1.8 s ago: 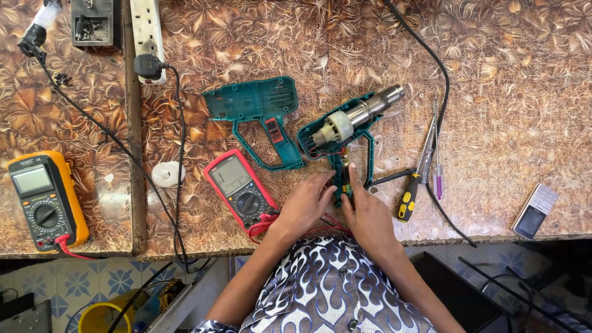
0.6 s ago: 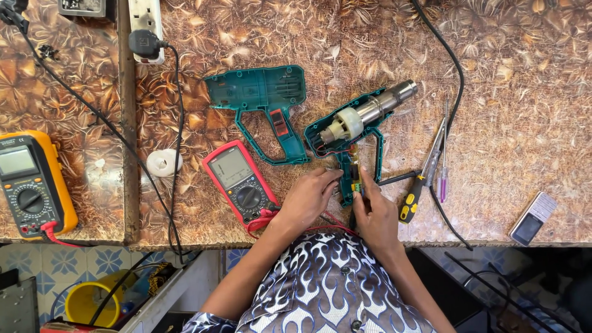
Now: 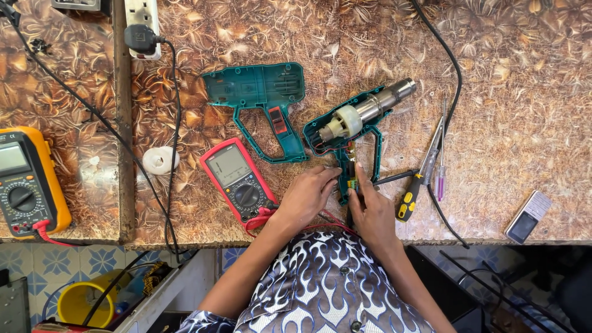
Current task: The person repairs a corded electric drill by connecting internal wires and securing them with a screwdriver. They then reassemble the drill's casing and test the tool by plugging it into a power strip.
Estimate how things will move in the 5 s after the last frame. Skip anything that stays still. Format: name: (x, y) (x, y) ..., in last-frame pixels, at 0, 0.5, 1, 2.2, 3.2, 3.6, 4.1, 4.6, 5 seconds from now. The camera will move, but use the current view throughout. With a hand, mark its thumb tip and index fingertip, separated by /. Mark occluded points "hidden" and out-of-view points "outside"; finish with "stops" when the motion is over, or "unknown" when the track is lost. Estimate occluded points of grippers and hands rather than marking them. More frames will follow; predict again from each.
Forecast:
left hand: (335, 180)/(342, 173) (339, 176)/(346, 165) (345, 173)/(355, 151) (355, 179)/(355, 145) (358, 180)/(354, 145) (339, 171)/(355, 145) stops
right hand: (352, 192)/(356, 166) (352, 193)/(356, 166) (350, 194)/(354, 166) (352, 209)/(355, 208) (349, 205)/(357, 201) (350, 204)/(357, 205) (350, 201)/(357, 207) (349, 207)/(359, 201) (350, 208)/(357, 204)

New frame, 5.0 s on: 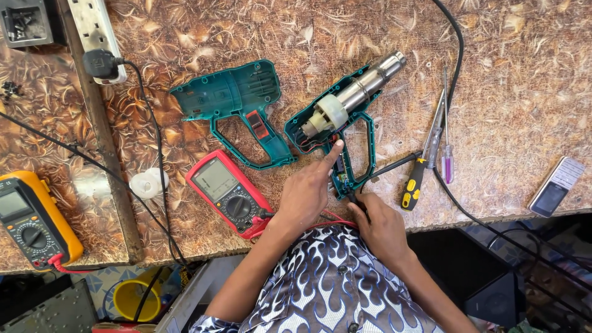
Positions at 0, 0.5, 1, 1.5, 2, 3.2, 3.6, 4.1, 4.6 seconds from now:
left hand: (327, 172)/(341, 142) (338, 177)/(341, 141) (330, 175)/(342, 142) (334, 177)/(340, 143) (335, 178)/(341, 144) (335, 178)/(341, 144) (335, 178)/(341, 144) (340, 180)/(341, 142) (343, 184)/(341, 144)
right hand: (348, 206)/(355, 200) (345, 208)/(351, 202) (344, 206)/(351, 203) (363, 207)/(356, 204) (353, 206)/(356, 196) (353, 201)/(355, 195) (349, 199)/(354, 196) stops

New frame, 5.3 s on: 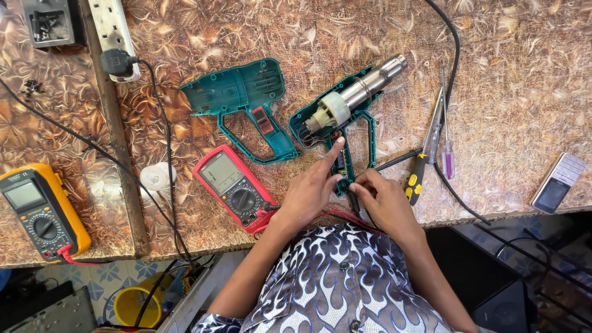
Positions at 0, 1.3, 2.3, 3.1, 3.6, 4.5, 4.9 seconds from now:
left hand: (341, 178)/(340, 139) (297, 173)/(306, 167) (331, 196)/(325, 190) (338, 201)/(338, 196) (339, 195)/(341, 188) (344, 191)/(344, 187) (345, 191)/(345, 188)
right hand: (351, 186)/(355, 188) (374, 176)/(372, 177) (386, 174)/(378, 171) (343, 199)/(339, 190) (353, 189)/(348, 183) (353, 188)/(349, 184) (355, 188)/(353, 184)

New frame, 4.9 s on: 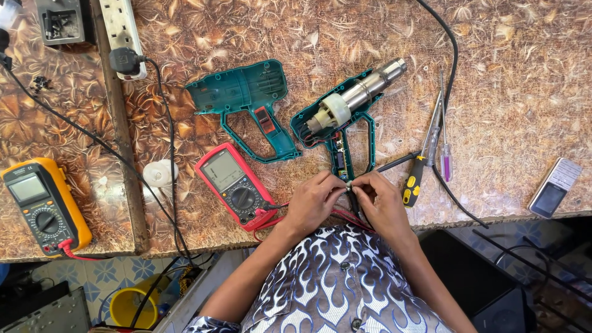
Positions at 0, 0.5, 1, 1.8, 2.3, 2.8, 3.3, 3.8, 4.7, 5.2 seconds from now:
yellow and black screwdriver: (414, 179) (414, 179) (414, 179) (414, 179) (414, 179) (415, 174) (506, 192) (482, 193) (448, 209) (442, 205)
right hand: (355, 187)/(353, 183) (354, 187)/(353, 183) (354, 184)/(355, 185) (356, 185)/(356, 188) (353, 185)/(357, 184) (398, 185)/(424, 171) (499, 199)/(531, 190) (489, 200)/(538, 186) (452, 214)/(493, 203) (443, 197)/(473, 195)

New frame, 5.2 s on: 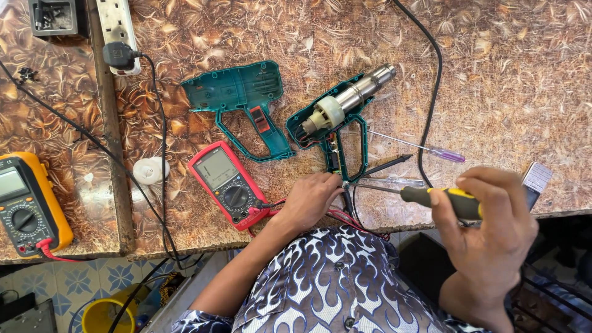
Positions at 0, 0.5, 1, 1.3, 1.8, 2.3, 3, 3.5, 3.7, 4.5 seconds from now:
yellow and black screwdriver: (435, 199) (413, 208) (423, 196) (427, 187) (423, 195) (416, 196) (434, 193) (425, 202) (427, 203) (407, 213)
right hand: (436, 190)/(463, 188) (412, 221)/(429, 201) (423, 230)/(425, 175) (429, 190)/(449, 156) (437, 225)/(417, 191) (424, 215)/(420, 188) (433, 209)/(455, 171) (437, 201)/(444, 205) (438, 201)/(448, 205) (414, 235)/(415, 206)

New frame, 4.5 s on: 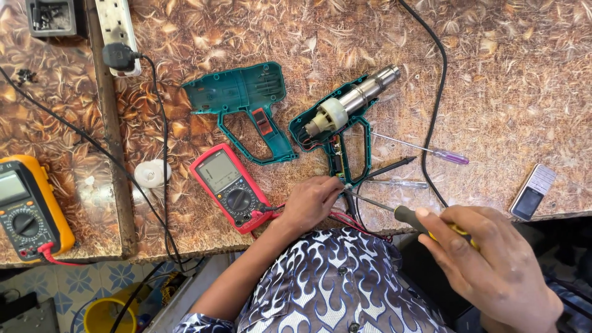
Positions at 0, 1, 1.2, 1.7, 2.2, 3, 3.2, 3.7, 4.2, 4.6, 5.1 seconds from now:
yellow and black screwdriver: (414, 218) (399, 204) (400, 206) (401, 202) (410, 190) (409, 198) (406, 195) (415, 204) (400, 223) (410, 208) (411, 206)
right hand: (422, 241)/(425, 213) (418, 233)/(404, 197) (401, 251)/(394, 192) (428, 228)/(401, 196) (416, 195)/(430, 162) (405, 235)/(401, 177) (414, 208)/(421, 165) (409, 237)/(397, 197) (421, 258)/(375, 231) (435, 235)/(394, 204) (447, 230)/(405, 209)

